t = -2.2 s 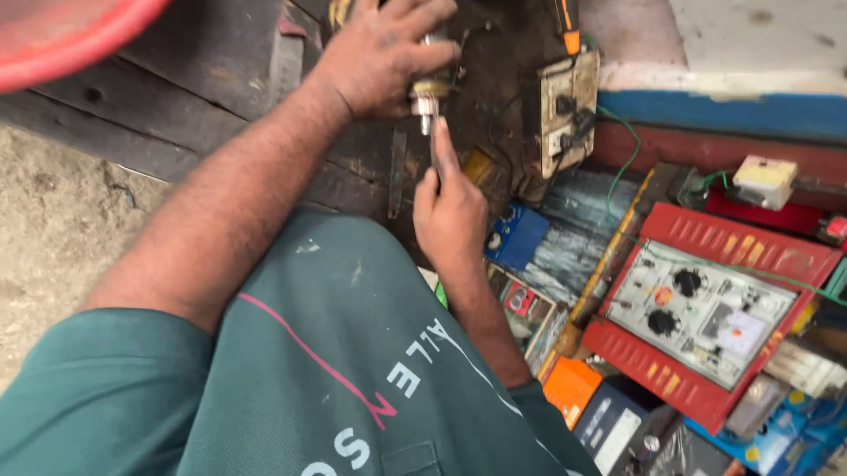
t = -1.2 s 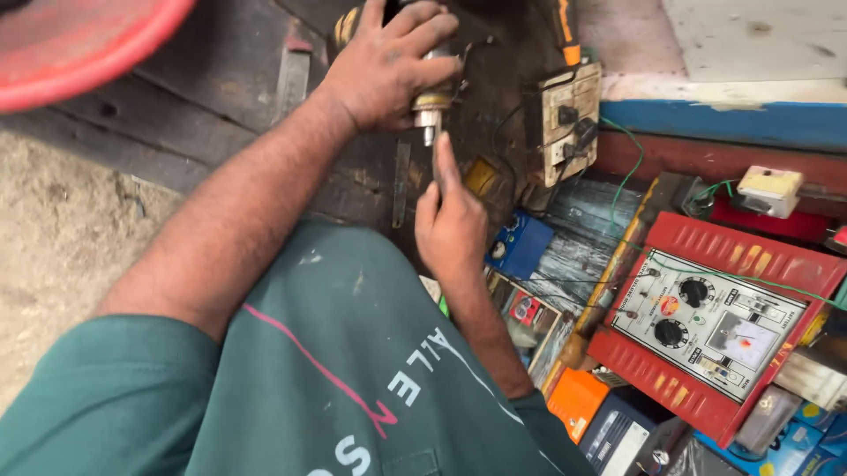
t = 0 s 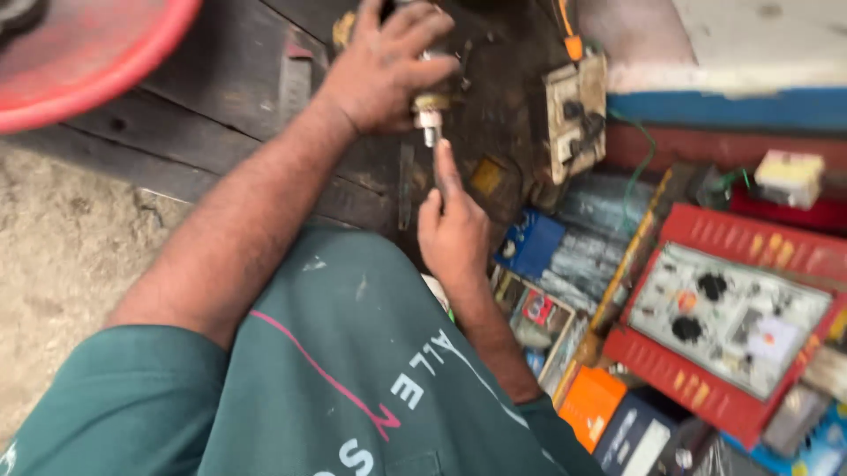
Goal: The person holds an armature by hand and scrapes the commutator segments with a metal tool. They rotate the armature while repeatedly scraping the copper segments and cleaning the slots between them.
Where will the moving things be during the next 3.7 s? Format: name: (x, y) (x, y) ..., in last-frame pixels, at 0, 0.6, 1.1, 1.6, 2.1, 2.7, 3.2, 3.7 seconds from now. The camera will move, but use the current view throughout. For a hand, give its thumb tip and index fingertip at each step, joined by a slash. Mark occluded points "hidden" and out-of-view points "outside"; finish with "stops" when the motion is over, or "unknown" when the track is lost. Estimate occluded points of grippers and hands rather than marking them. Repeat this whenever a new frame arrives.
motor armature with copper commutator: (429, 69) (440, 69) (447, 71) (434, 61) (448, 57) (433, 57) (433, 65) (433, 69)
flat metal scraping tool: (438, 172) (450, 153) (453, 153) (460, 222) (451, 213) (473, 183) (465, 188) (448, 176)
left hand: (429, 109)/(446, 58) (435, 118)/(455, 75) (440, 118)/(454, 79) (439, 96)/(450, 52) (448, 102)/(469, 63) (427, 117)/(483, 45) (433, 115)/(452, 77) (428, 116)/(449, 80)
right hand: (434, 195)/(447, 139) (446, 173)/(456, 118) (447, 175)/(461, 120) (473, 241)/(467, 208) (446, 228)/(457, 190) (473, 203)/(472, 171) (464, 211)/(474, 171) (445, 199)/(456, 156)

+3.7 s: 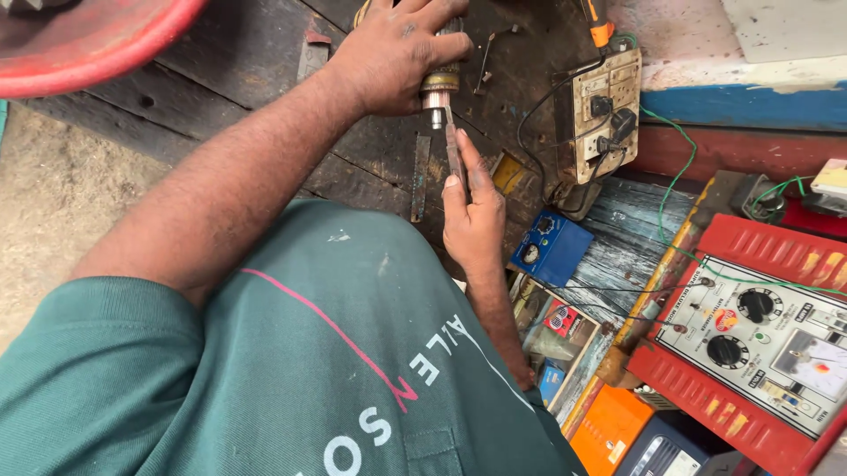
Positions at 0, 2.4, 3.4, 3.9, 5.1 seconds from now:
flat metal scraping tool: (455, 155) (451, 153) (462, 139) (458, 140) (463, 133)
right hand: (452, 180)/(463, 133) (452, 178)/(456, 127) (459, 168)/(468, 118) (458, 167)/(469, 118) (462, 165)/(473, 113)

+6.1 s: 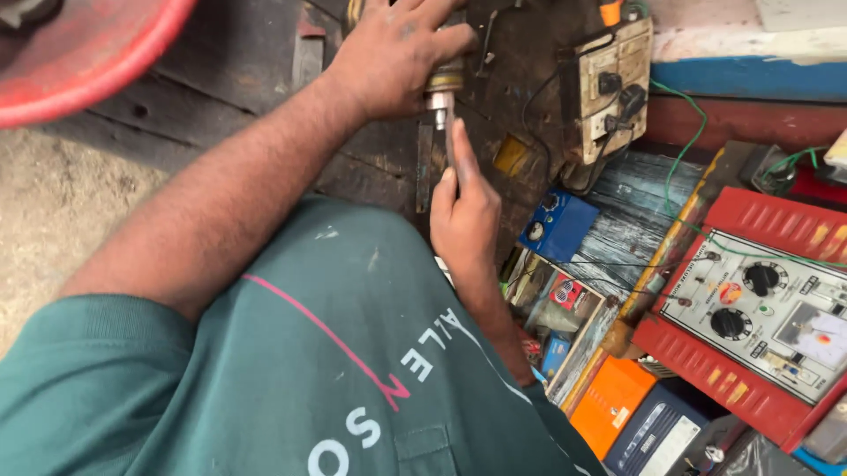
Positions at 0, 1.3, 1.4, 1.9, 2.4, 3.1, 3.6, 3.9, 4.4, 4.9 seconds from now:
motor armature with copper commutator: (443, 44) (451, 54) (457, 56) (458, 56) (453, 51) (454, 58) (459, 58) (452, 59) (462, 65) (453, 50)
flat metal scraping tool: (451, 141) (459, 153) (462, 149) (462, 148) (469, 147) (461, 148) (465, 149) (462, 156) (442, 179) (478, 151)
left hand: (447, 102)/(457, 53) (454, 101)/(469, 49) (454, 100)/(469, 55) (461, 108)/(468, 65) (452, 92)/(462, 50) (445, 98)/(461, 55) (453, 102)/(462, 61) (455, 103)/(465, 59) (461, 96)/(475, 49) (450, 94)/(473, 44)
right hand: (452, 178)/(461, 127) (458, 179)/(472, 129) (458, 180)/(472, 129) (459, 182)/(473, 132) (465, 181)/(484, 134) (457, 179)/(469, 126) (460, 181)/(473, 129) (462, 182)/(474, 127) (443, 198)/(448, 155) (472, 180)/(495, 133)

